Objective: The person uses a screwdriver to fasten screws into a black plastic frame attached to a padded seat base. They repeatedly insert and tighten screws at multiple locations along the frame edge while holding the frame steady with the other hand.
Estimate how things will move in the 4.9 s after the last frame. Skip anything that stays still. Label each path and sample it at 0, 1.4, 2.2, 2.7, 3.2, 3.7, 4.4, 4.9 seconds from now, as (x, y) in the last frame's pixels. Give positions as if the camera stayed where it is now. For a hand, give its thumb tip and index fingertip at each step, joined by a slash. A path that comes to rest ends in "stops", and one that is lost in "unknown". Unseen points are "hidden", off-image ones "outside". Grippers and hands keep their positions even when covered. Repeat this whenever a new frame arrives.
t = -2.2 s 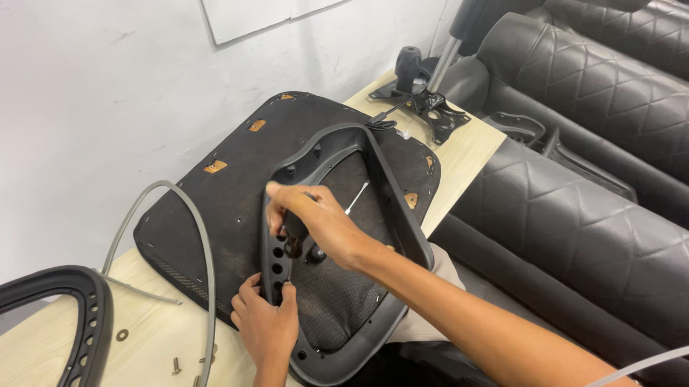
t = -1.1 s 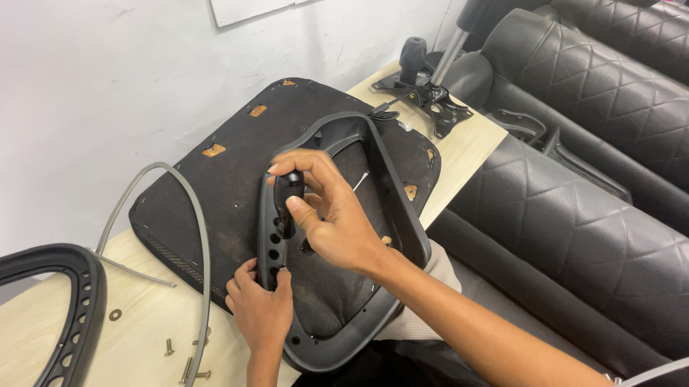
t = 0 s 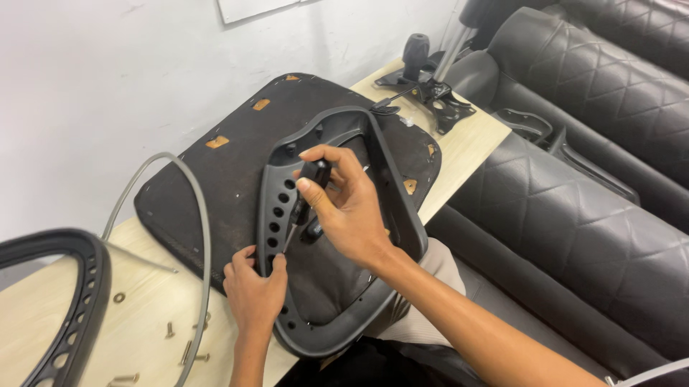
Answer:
large black-handled screwdriver: (304, 202) (315, 205) (280, 213) (282, 206) (293, 196) (290, 200) (292, 209) (296, 208)
black plastic armrest frame: (280, 183) (283, 182) (270, 196) (267, 186) (277, 180) stops
left hand: (282, 259)/(251, 253) (286, 258)/(257, 251) (287, 259)/(257, 249) (296, 297)/(273, 250) (306, 300)/(280, 254) (301, 300)/(275, 251) (307, 298)/(270, 254) (303, 299)/(268, 257)
right hand: (301, 185)/(305, 160) (318, 184)/(330, 157) (278, 195)/(256, 184) (278, 185)/(264, 165) (286, 174)/(282, 147) (284, 183)/(283, 161) (287, 182)/(281, 179) (298, 181)/(293, 176)

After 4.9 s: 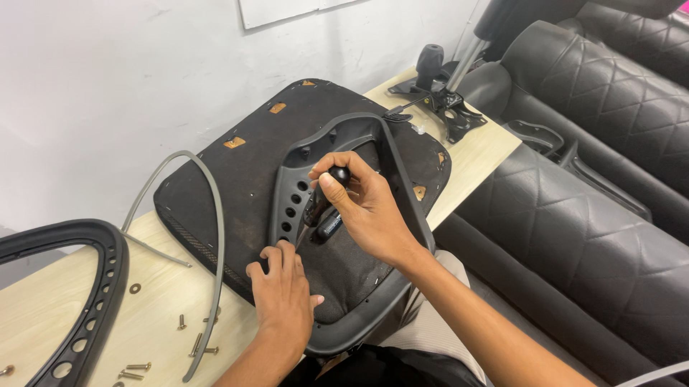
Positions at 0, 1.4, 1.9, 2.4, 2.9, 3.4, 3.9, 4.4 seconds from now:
large black-handled screwdriver: (318, 206) (363, 194) (369, 192) (380, 196) (398, 186) (382, 207) (373, 199) (355, 214)
left hand: (316, 297)/(283, 254) (281, 253)/(258, 249) (295, 272)/(263, 251) (295, 255)/(261, 248) (296, 257)/(259, 244) (298, 254)/(262, 242) (298, 253)/(263, 243) (302, 274)/(263, 238)
right hand: (321, 180)/(316, 175) (397, 165)/(391, 157) (427, 164)/(421, 162) (417, 162)/(414, 158) (430, 143)/(426, 133) (397, 146)/(390, 147) (407, 147)/(399, 145) (403, 152)/(394, 177)

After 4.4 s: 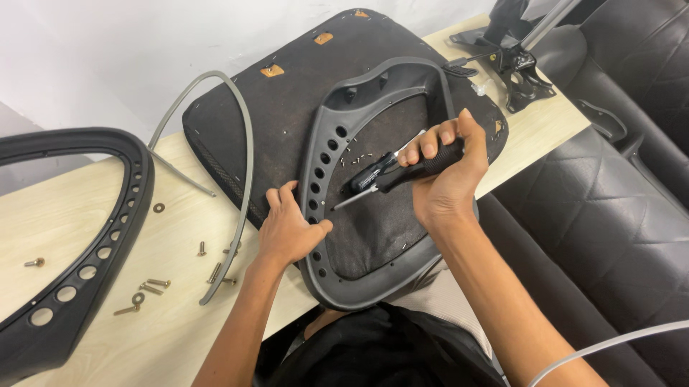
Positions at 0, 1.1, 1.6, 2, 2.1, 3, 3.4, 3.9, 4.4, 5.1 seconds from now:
large black-handled screwdriver: (398, 176) (362, 175) (347, 157) (346, 159) (350, 156) (358, 155) (352, 166) (355, 156) (346, 167) (365, 169)
black plastic armrest frame: (331, 128) (329, 130) (327, 129) (324, 130) (321, 130) (328, 130) (323, 129) (327, 129) (315, 134) (323, 127)
left hand: (326, 228)/(289, 185) (324, 205)/(294, 190) (317, 201)/(294, 189) (318, 202)/(293, 190) (318, 201)/(293, 189) (316, 200)/(292, 191) (315, 208)/(291, 190) (315, 207)/(290, 195) (318, 213)/(285, 197) (316, 211)/(282, 197)
right hand: (470, 113)/(452, 142) (408, 117)/(416, 149) (368, 81)/(359, 115) (359, 91)/(338, 143) (350, 91)/(341, 142) (390, 79)/(367, 117) (362, 81)/(368, 146) (400, 61)/(379, 120) (347, 106)/(346, 148) (382, 110)/(382, 145)

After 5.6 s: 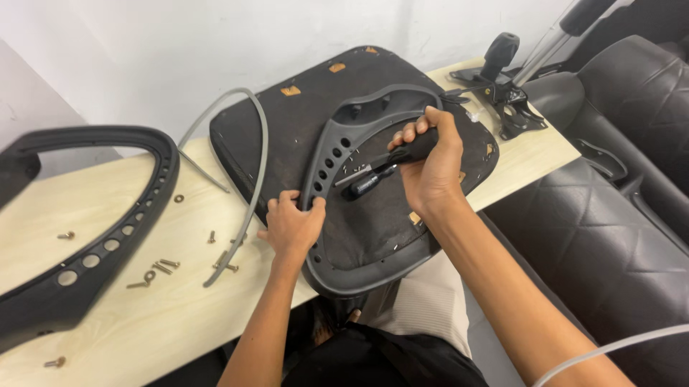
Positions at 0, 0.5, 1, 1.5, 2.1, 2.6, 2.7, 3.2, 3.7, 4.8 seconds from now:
large black-handled screwdriver: (394, 157) (413, 159) (411, 189) (424, 204) (416, 191) (407, 195) (403, 193) (392, 192) (393, 185) (389, 183)
small metal screw: hidden hidden hidden hidden (375, 164) (367, 152) (355, 151) (346, 153) stops
left hand: (318, 204)/(297, 197) (323, 203)/(295, 196) (319, 208)/(297, 206) (312, 201)/(294, 196) (312, 190)/(294, 178) (328, 161)/(302, 159) (329, 159)/(301, 159) (336, 158)/(300, 158) stops
right hand: (432, 108)/(428, 129) (457, 110)/(451, 128) (394, 130)/(400, 131) (387, 168)/(387, 166) (378, 166)/(380, 163) (369, 154)/(374, 153) (360, 155)/(365, 151) (349, 155)/(354, 152) (348, 155)/(351, 155) (345, 153)/(359, 152)

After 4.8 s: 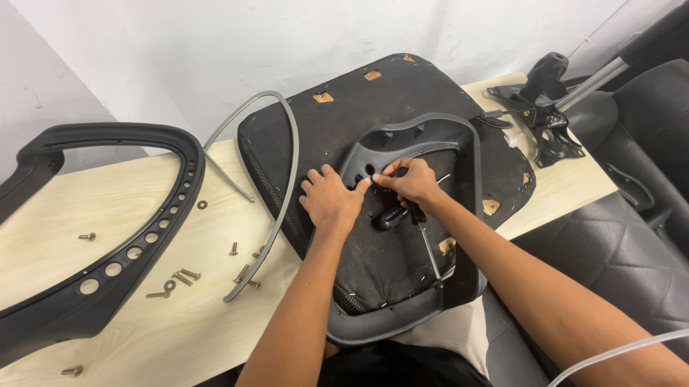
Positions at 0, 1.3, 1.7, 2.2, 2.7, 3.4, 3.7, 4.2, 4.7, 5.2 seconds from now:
large black-handled screwdriver: (418, 215) (429, 158) (416, 153) (424, 158) (424, 165) (424, 172) (417, 150) (401, 150) (421, 145) (424, 151)
left hand: (368, 184)/(328, 181) (369, 185)/(323, 179) (369, 185)/(321, 180) (370, 185)/(323, 180) (370, 184)/(323, 179) (370, 183)/(324, 179) (372, 184)/(326, 180) (361, 192)/(363, 186) (354, 210)/(368, 179) (349, 218)/(369, 179)
right hand: (375, 179)/(388, 179) (433, 148)/(466, 125) (414, 157)/(426, 128) (428, 164)/(443, 135) (424, 173)/(443, 148) (419, 176)/(441, 154) (433, 114)/(445, 114) (403, 130)/(405, 113) (428, 138)/(440, 102) (432, 149)/(430, 117)

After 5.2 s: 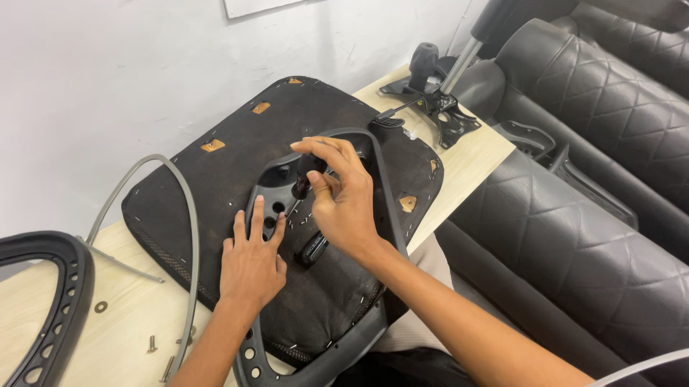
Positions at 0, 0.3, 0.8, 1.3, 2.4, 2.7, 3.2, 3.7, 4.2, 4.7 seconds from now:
large black-handled screwdriver: (305, 181) (303, 180) (290, 198) (309, 179) (310, 184) (302, 193) (302, 193) (307, 194) (304, 200) (307, 186)
left hand: (275, 259)/(282, 213) (275, 259)/(280, 215) (292, 230)/(280, 215) (284, 224)/(278, 218) (283, 225)/(275, 220) (285, 224)/(276, 219) stops
right hand: (314, 175)/(296, 147) (289, 182)/(286, 152) (283, 178)/(275, 160) (321, 153)/(297, 130) (313, 157)/(325, 155) (329, 196)/(296, 181) (294, 169)/(306, 156) (305, 173)/(322, 159) (306, 190)/(312, 144) (302, 187)/(304, 149)

